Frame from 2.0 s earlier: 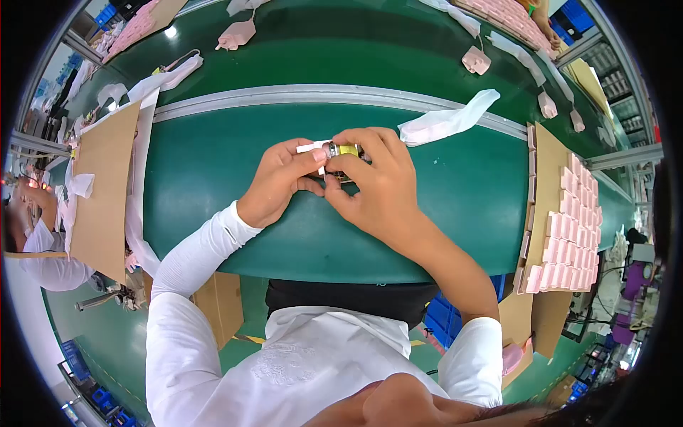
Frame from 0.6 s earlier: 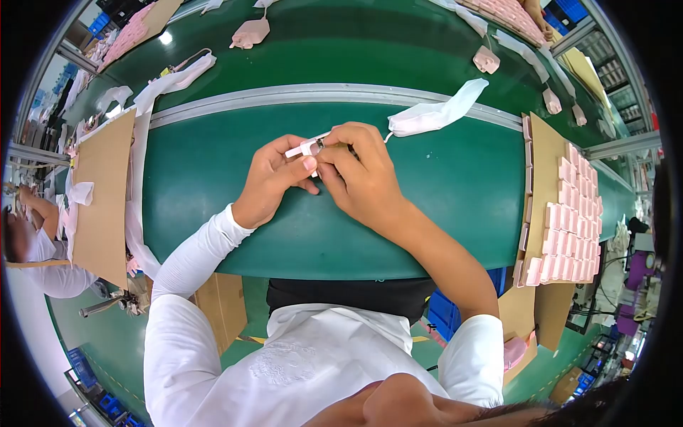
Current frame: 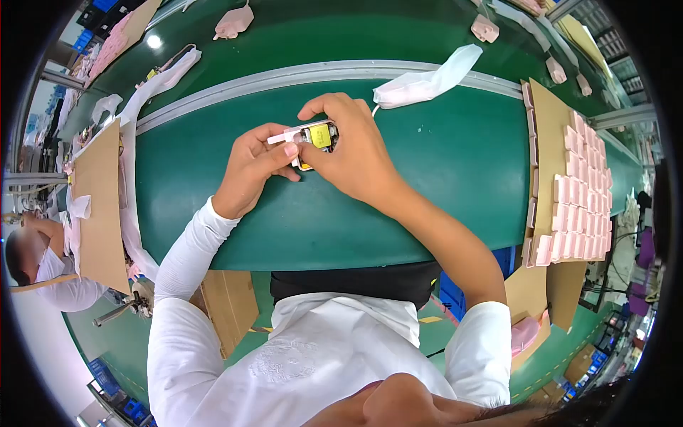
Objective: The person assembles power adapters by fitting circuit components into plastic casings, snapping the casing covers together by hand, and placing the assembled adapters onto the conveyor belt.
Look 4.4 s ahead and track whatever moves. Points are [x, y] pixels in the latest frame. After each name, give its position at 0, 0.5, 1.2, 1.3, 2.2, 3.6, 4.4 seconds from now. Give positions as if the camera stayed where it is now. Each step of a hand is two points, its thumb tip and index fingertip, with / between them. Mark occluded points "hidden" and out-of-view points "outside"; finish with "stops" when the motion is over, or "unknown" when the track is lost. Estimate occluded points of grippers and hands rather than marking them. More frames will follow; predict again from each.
pink power adapter body with wrapped cable: [314, 143] [317, 147] [308, 136] [309, 135] [300, 138] [270, 135] [280, 178]
pink square casing cover: hidden hidden hidden hidden [447, 186] [298, 140] [311, 180]
left hand: [294, 145]/[301, 137] [302, 150]/[305, 140] [278, 130]/[296, 130] [275, 128]/[294, 126] [267, 128]/[289, 130] [273, 164]/[261, 132] [290, 195]/[269, 172]
right hand: [307, 146]/[310, 118] [304, 151]/[313, 122] [398, 154]/[407, 111] [471, 150]/[479, 126] [475, 171]/[477, 165] [304, 160]/[267, 135] [295, 140]/[299, 161]

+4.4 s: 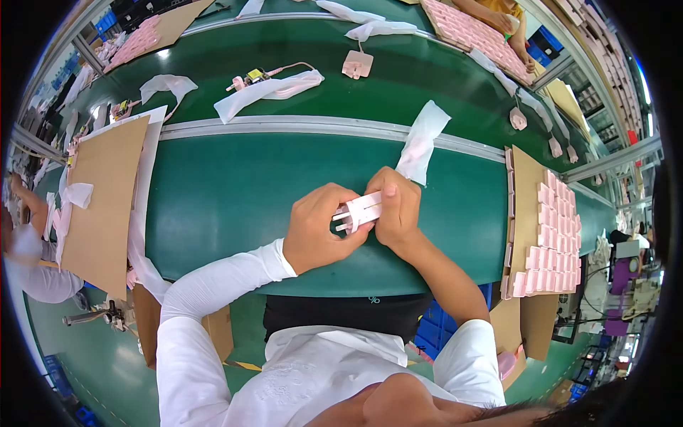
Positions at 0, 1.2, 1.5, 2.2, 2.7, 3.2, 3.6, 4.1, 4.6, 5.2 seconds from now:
pink power adapter body with wrapped cable: [362, 207] [366, 206] [361, 210] [376, 203] [392, 208] [396, 211] [402, 214] [406, 217] [403, 209] [424, 236]
pink square casing cover: [366, 215] [357, 210] [354, 216] [362, 210] [373, 213] [381, 215] [387, 218] [393, 220] [394, 211] [407, 236]
left hand: [363, 222]/[356, 200] [359, 217]/[359, 191] [350, 210]/[352, 195] [372, 224]/[362, 186] [371, 231]/[362, 194] [373, 238]/[363, 200] [377, 240]/[364, 204] [383, 241]/[370, 209] [382, 229]/[370, 200] [384, 178]/[384, 173]
right hand: [389, 179]/[373, 196] [376, 182]/[368, 189] [363, 194]/[364, 196] [382, 168]/[373, 188] [382, 161]/[366, 182] [395, 161]/[374, 192] [401, 157]/[377, 196] [406, 157]/[386, 198] [409, 166]/[381, 187] [388, 174]/[371, 192]

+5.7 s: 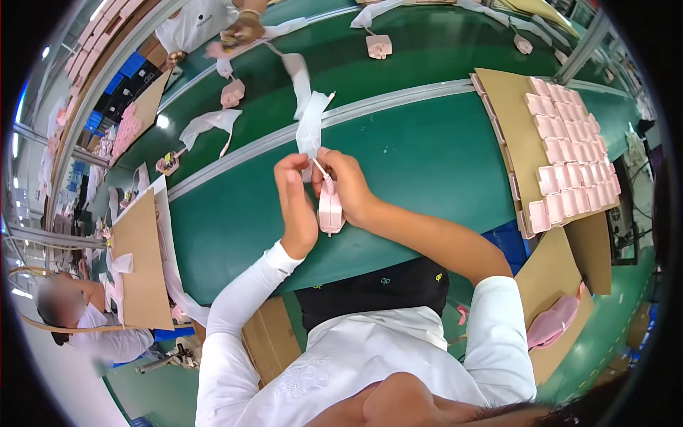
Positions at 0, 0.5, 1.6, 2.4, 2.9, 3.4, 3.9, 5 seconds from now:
pink power adapter body with wrapped cable: [330, 208] [358, 158] [342, 65] [329, 64] stops
pink square casing cover: [335, 209] [357, 155] [343, 64] [330, 63] stops
pink power adapter body with wrapped cable: [168, 163] [168, 163] [168, 163] [186, 149] [282, 179] [279, 178] [279, 185] [290, 191]
left hand: [285, 173]/[304, 156] [323, 163]/[333, 153] [307, 69]/[299, 77] [190, 163]/[186, 140] [290, 201]/[273, 157] [270, 179]/[290, 176] [274, 184]/[295, 180] [289, 197]/[298, 185]
right hand: [323, 149]/[321, 178] [356, 111]/[335, 131] [336, 125]/[335, 143] [325, 135]/[334, 149] [306, 198]/[293, 143] [307, 194]/[294, 163] [296, 204]/[285, 164] [295, 199]/[300, 182]

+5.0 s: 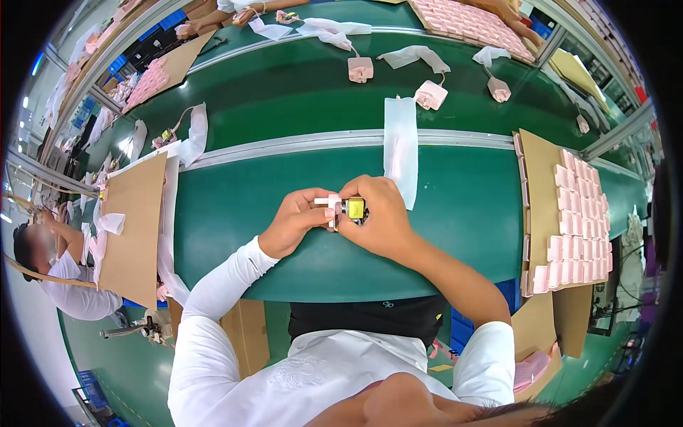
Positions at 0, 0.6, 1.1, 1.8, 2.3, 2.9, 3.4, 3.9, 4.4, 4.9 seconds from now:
pink power adapter body with wrapped cable: [348, 210] [334, 207] [358, 201] [354, 203] [338, 205] [302, 221] [283, 220] [284, 222] [283, 241] [329, 269]
pink square casing cover: hidden hidden hidden [493, 247] [472, 251] [336, 206] [336, 211] [335, 217] [333, 234] [351, 268]
left hand: [332, 210]/[340, 200] [314, 186]/[334, 188] [323, 183]/[340, 185] [321, 185]/[337, 185] [320, 187]/[336, 187] [319, 193]/[331, 188] [326, 206]/[327, 190] [328, 215]/[326, 194] [324, 238]/[322, 210] [341, 277]/[337, 241]
right hand: [339, 215]/[350, 200] [359, 189]/[361, 178] [461, 264]/[469, 256] [502, 256]/[500, 262] [478, 267]/[475, 237] [342, 225]/[334, 188] [337, 230]/[331, 201] [340, 232]/[333, 208] [338, 232]/[339, 209] [373, 235]/[362, 243]

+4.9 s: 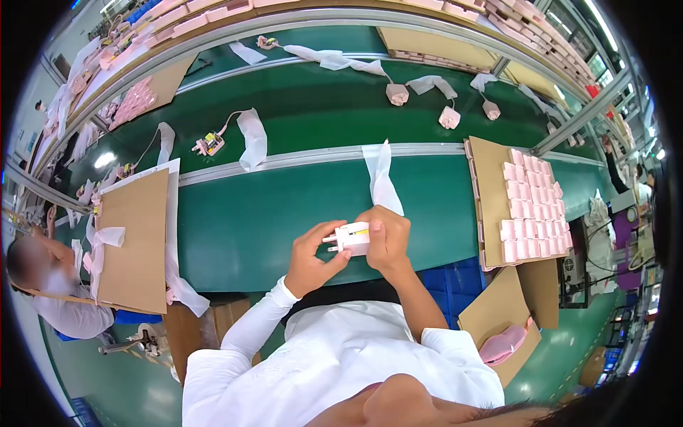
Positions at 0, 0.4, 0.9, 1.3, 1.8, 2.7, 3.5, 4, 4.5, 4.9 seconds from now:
pink power adapter body with wrapped cable: [353, 234] [367, 212] [373, 212] [368, 220] [358, 212] [345, 208] [362, 182] [340, 114] [373, 112] [373, 112]
pink square casing cover: [356, 243] [370, 221] [374, 219] [370, 226] [360, 216] [344, 212] [362, 184] [342, 115] [375, 114] [375, 114]
pink power adapter body with wrapped cable: [209, 143] [209, 143] [209, 143] [209, 143] [209, 143] [209, 143] [209, 143] [209, 143] [266, 130] [317, 180]
left hand: [348, 252]/[344, 227] [351, 246]/[346, 220] [360, 248]/[355, 219] [357, 252]/[358, 223] [345, 241]/[340, 222] [342, 235]/[333, 218] [358, 209]/[348, 197] [354, 108]/[351, 106] [278, 135]/[260, 135] [314, 196]/[308, 172]
right hand: [373, 216]/[362, 226] [372, 209]/[363, 220] [378, 210]/[374, 220] [374, 215]/[373, 226] [367, 199]/[360, 216] [379, 198]/[364, 206] [379, 201]/[372, 198] [357, 232]/[358, 222] [362, 229]/[363, 222] [361, 232]/[367, 212]

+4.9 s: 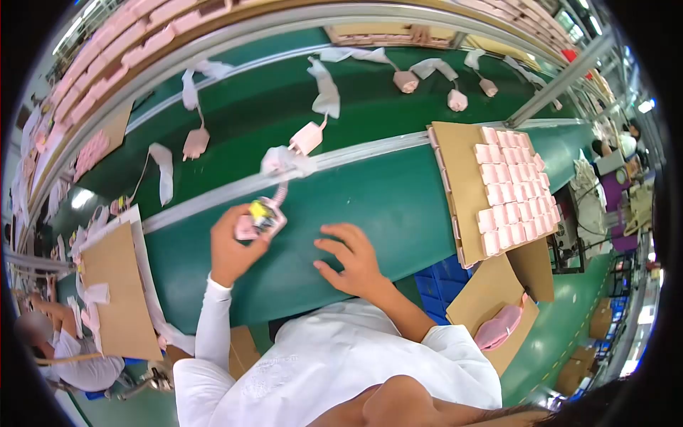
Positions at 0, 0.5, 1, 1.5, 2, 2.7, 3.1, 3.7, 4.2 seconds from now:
pink power adapter body with wrapped cable: [263, 219] [278, 266] [282, 260] [284, 260] [324, 254] [320, 253] [298, 266] [289, 289] [282, 288]
left hand: [265, 233]/[254, 209] [290, 282]/[282, 238] [276, 256]/[287, 241] [280, 261]/[287, 244] [293, 260]/[298, 247] [292, 260]/[297, 247] [298, 266]/[301, 250] [300, 262]/[304, 251] [293, 264]/[299, 253]
right hand: [320, 262]/[321, 242] [308, 284]/[304, 248] [310, 278]/[306, 246] [308, 279]/[304, 247] [414, 349]/[419, 353] [432, 328]/[438, 325] [487, 221]/[495, 224] [433, 214]/[436, 202] [398, 225]/[397, 191]

